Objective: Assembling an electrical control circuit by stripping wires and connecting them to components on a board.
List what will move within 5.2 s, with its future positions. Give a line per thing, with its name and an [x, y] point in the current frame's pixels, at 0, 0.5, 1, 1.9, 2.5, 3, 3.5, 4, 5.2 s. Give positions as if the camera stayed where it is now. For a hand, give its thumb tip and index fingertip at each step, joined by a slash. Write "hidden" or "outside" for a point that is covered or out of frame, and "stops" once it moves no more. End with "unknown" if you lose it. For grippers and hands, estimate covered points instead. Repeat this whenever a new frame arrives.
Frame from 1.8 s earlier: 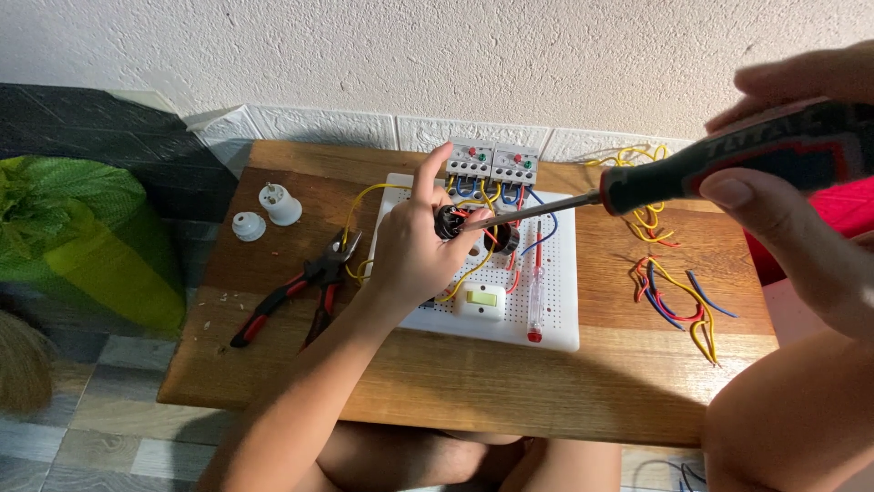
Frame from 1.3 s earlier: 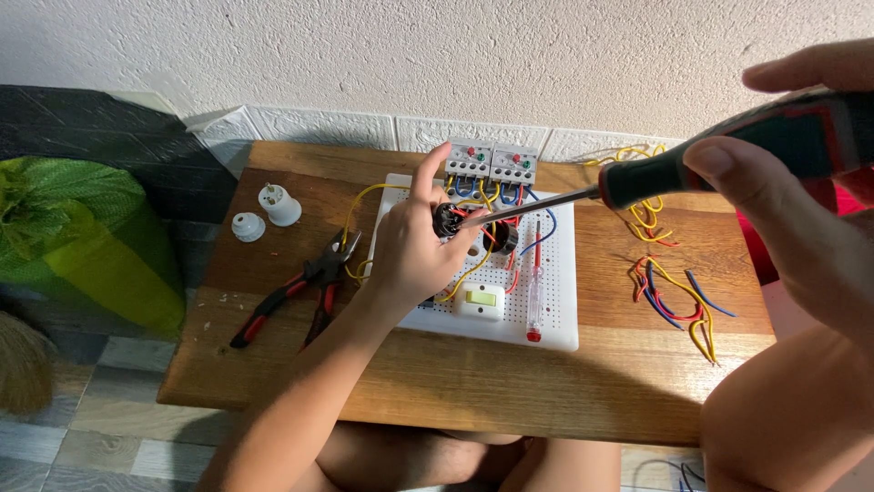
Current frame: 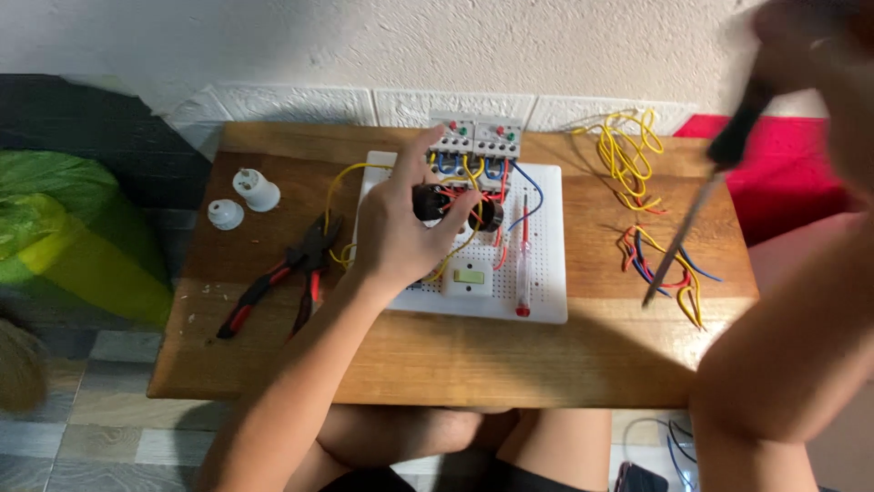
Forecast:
green-handled screwdriver: hidden [572, 235] [621, 208] stops
black lamp socket body: [429, 202] [432, 210] [433, 205] [435, 209] [438, 204] [434, 197] [442, 191] [443, 194] [458, 206]
left hand: [475, 199]/[438, 132] [475, 205]/[447, 143] [483, 196]/[455, 153] [483, 201]/[438, 204] [491, 199]/[465, 148] [443, 211]/[445, 166] [473, 205]/[457, 165] [482, 208]/[474, 167] [494, 223]/[490, 183]

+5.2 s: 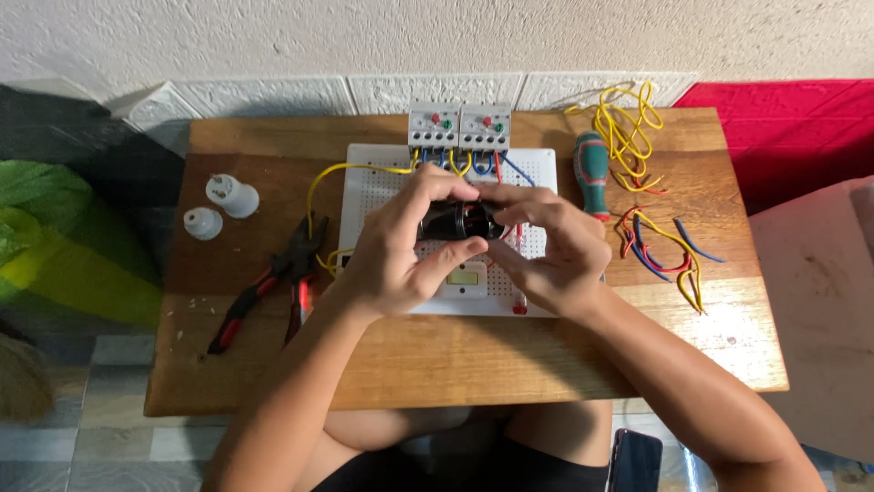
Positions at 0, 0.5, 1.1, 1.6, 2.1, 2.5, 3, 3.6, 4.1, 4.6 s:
black lamp socket body: [441, 221] [440, 217] [437, 216] [438, 218] [443, 226] [447, 225] [456, 232] [455, 221] [460, 217] [460, 216]
left hand: [480, 238]/[474, 195] [478, 236]/[460, 192] [451, 223]/[450, 209] [456, 227]/[462, 192] [464, 241]/[473, 167] [462, 238]/[471, 156] [473, 248]/[477, 154] [470, 240]/[460, 141] stops
right hand: [471, 241]/[492, 220] [483, 232]/[476, 203] [482, 232]/[475, 207] [472, 239]/[470, 206] [478, 244]/[473, 200] [496, 229]/[468, 196] [503, 223]/[477, 200] [495, 260]/[479, 190] [501, 263]/[490, 194] [499, 248]/[484, 197]

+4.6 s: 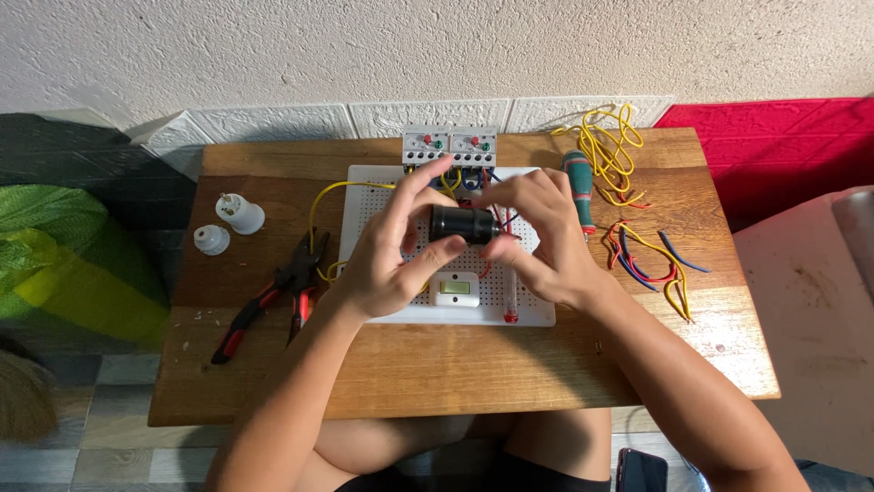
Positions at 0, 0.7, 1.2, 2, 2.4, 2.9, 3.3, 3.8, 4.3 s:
black lamp socket body: [449, 224] [449, 228] [457, 218] [471, 268] [463, 329] stops
black lamp socket cap: [483, 227] [485, 229] [489, 219] [499, 259] [472, 306] stops
short yellow wire: [661, 251] [661, 251] [661, 251] [661, 251] [661, 251] [670, 254] [660, 245] [632, 225] [506, 250]
left hand: [461, 245]/[447, 162] [464, 248]/[451, 161] [465, 249]/[462, 185] [472, 305]/[485, 255] [476, 275]/[476, 282] [480, 273]/[458, 280] [479, 270]/[468, 271] [459, 246]/[452, 243] [485, 267]/[492, 234]
right hand: [483, 251]/[471, 207] [472, 249]/[473, 220] [492, 227]/[472, 215] [560, 159]/[524, 172] [613, 143]/[615, 146] [621, 243]/[612, 208] [616, 230]/[605, 200] [648, 157]/[660, 147] [524, 213]/[538, 199]

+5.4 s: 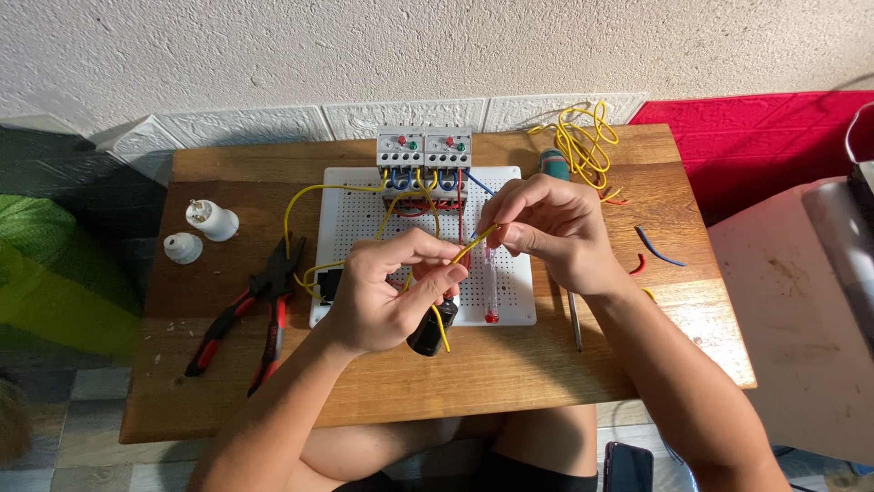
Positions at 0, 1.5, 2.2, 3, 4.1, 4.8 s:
clear tester screwdriver with red cap: [490, 273] [490, 273] [490, 273] [539, 312] [455, 205] [460, 193]
short yellow wire: [444, 271] [417, 286] [694, 177] [654, 198] [597, 211] [552, 175]
left hand: [460, 270]/[465, 263] [435, 236]/[429, 264] [487, 257]/[489, 265] [530, 312]/[547, 297] [477, 224]/[465, 196] [466, 199]/[458, 154]
right hand: [495, 232]/[501, 224] [475, 239]/[465, 221] [592, 127]/[572, 111] [555, 147]/[551, 123] [507, 199]/[506, 176] [492, 204]/[489, 178]

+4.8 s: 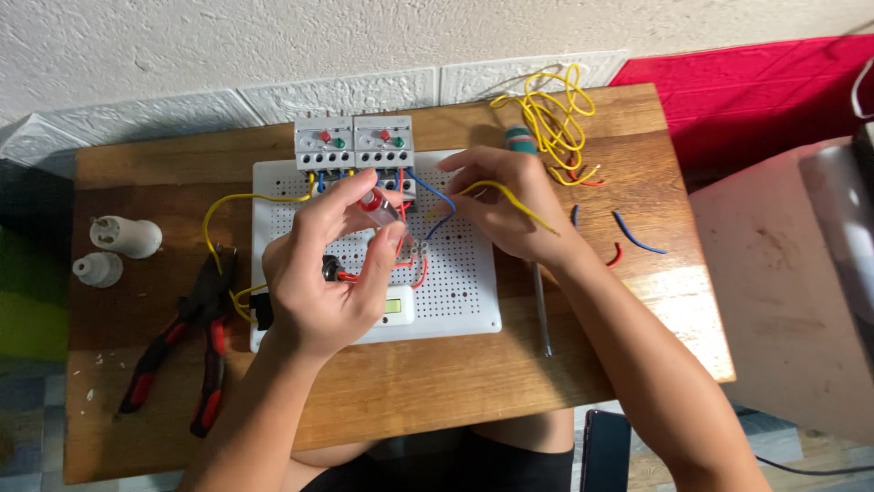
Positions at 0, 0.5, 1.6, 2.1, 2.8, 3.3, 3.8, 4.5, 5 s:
clear tester screwdriver with red cap: [386, 219] hidden [402, 257] [403, 243] [398, 231] [390, 235] [397, 241] [402, 209] [405, 194]
short yellow wire: [500, 187] [519, 174] [505, 181] [505, 183] [508, 150] [493, 141] [482, 161] [468, 165] [465, 171]
left hand: [393, 228]/[371, 178] [405, 226]/[402, 199] [389, 237]/[398, 207] [383, 240]/[397, 212] [404, 244]/[397, 213] [391, 241]/[386, 210] [375, 246]/[383, 203] [407, 200]/[413, 164] [402, 182]/[428, 149]
right hand: [445, 204]/[441, 173] [456, 198]/[467, 177] [453, 198]/[460, 190] [452, 200]/[457, 194] [465, 165]/[459, 154] [448, 172]/[457, 171] [436, 179]/[461, 190] [431, 191]/[446, 188] [429, 197]/[446, 192]

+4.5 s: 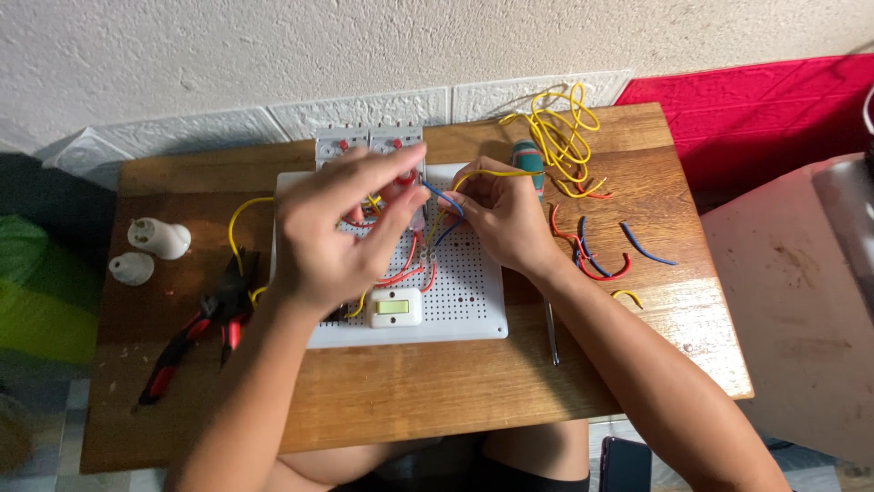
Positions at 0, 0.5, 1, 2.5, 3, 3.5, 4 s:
short yellow wire: [475, 172] [473, 178] [474, 182] [473, 184] [473, 184] [468, 185] [481, 198]
left hand: [413, 190]/[419, 156] [410, 174]/[434, 145] [372, 212]/[424, 198] [443, 202]/[395, 194] [413, 221]/[375, 217] [413, 259]/[392, 239] [413, 248]/[405, 235]
right hand: [440, 196]/[454, 194] [438, 202]/[454, 198] [440, 208]/[450, 204] [442, 208]/[448, 208] [439, 209]/[449, 210] [439, 216]/[451, 211] [438, 228]/[442, 217]

